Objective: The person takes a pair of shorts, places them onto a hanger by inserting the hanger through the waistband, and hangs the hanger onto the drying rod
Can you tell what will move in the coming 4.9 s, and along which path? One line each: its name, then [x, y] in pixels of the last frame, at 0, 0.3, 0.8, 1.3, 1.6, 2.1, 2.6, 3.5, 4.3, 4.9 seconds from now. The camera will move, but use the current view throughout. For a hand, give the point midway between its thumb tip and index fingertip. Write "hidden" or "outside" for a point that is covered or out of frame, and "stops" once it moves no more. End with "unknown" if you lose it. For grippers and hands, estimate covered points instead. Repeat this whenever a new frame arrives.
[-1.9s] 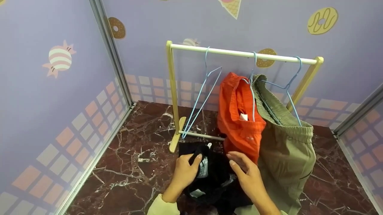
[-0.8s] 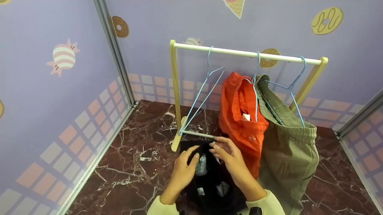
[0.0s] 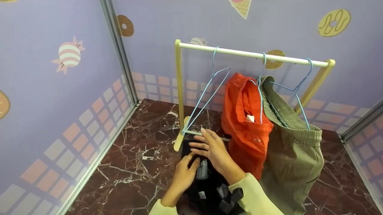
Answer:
light blue wire hanger: [208, 96] [208, 96] [208, 96] [210, 96] [210, 94] [211, 94] [210, 91] [221, 94] [225, 103] [222, 110]
right hand: [200, 127] [193, 124] [188, 121] [189, 120] [195, 118] [201, 118] [205, 117] [211, 126] [219, 138] [222, 148]

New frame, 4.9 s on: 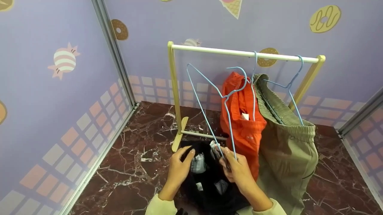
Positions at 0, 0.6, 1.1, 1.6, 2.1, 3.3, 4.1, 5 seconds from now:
light blue wire hanger: [217, 109] [221, 117] [225, 124] [225, 133] [227, 143] [241, 157] [241, 171] [228, 174]
left hand: [193, 145] [191, 144] [191, 143] [189, 142] [185, 140] [181, 136] [183, 135] [195, 146]
right hand: [218, 147] [224, 153] [232, 161] [237, 168] [244, 178] [265, 190] [277, 198] [271, 200]

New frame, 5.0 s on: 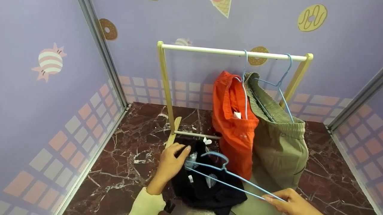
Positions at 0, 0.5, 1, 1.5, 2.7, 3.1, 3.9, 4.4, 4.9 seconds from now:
light blue wire hanger: [221, 173] [215, 171] [216, 170] [213, 171] [205, 168] [201, 165] [197, 163] [196, 162] [186, 158]
left hand: [188, 146] [194, 149] [197, 154] [206, 157] [201, 159] [195, 154] [195, 151] [193, 151] [186, 147]
right hand: [264, 197] [265, 197] [254, 192] [250, 192] [252, 183] [247, 183] [226, 174] [223, 179] [237, 177]

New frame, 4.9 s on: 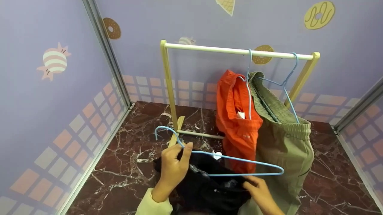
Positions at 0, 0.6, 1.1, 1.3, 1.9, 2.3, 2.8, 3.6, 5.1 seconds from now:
black shorts: [209, 185] [217, 184] [222, 185] [222, 185] [221, 187] [217, 190] [215, 192] [215, 191] [222, 189]
light blue wire hanger: [189, 158] [186, 158] [187, 160] [187, 162] [194, 166] [200, 169] [204, 171] [203, 169] [224, 166]
left hand: [189, 147] [185, 148] [186, 150] [187, 152] [192, 157] [198, 159] [203, 160] [200, 159] [198, 160]
right hand: [240, 177] [263, 171] [275, 166] [276, 165] [273, 166] [260, 169] [246, 171] [242, 177] [266, 172]

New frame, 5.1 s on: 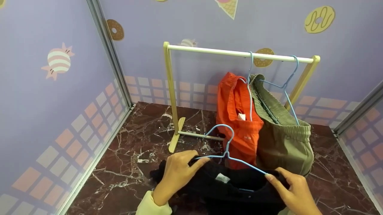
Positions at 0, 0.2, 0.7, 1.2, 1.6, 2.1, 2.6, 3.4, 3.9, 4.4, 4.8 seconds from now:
black shorts: [223, 190] [227, 190] [230, 186] [231, 187] [229, 189] [229, 190] [228, 190] [222, 185] [224, 172] [225, 160] [223, 151]
light blue wire hanger: [225, 167] [228, 166] [234, 163] [234, 163] [235, 166] [236, 166] [239, 165] [226, 158] [233, 137] [231, 122] [229, 111]
left hand: [198, 160] [198, 159] [193, 158] [193, 156] [192, 157] [193, 158] [187, 157] [189, 140] [195, 143] [202, 152] [206, 162]
right hand: [266, 173] [271, 174] [277, 172] [276, 179] [274, 188] [271, 187] [274, 188] [266, 192] [261, 175] [252, 164] [243, 150]

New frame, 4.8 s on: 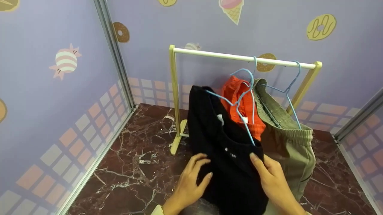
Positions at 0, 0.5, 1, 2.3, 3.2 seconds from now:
black shorts: [226, 152] [222, 142] [215, 137] [204, 131] [200, 130]
light blue wire hanger: [232, 113] [228, 101] [219, 93] [205, 87] [203, 91]
right hand: [246, 152] [238, 136] [227, 124] [212, 112] [206, 120]

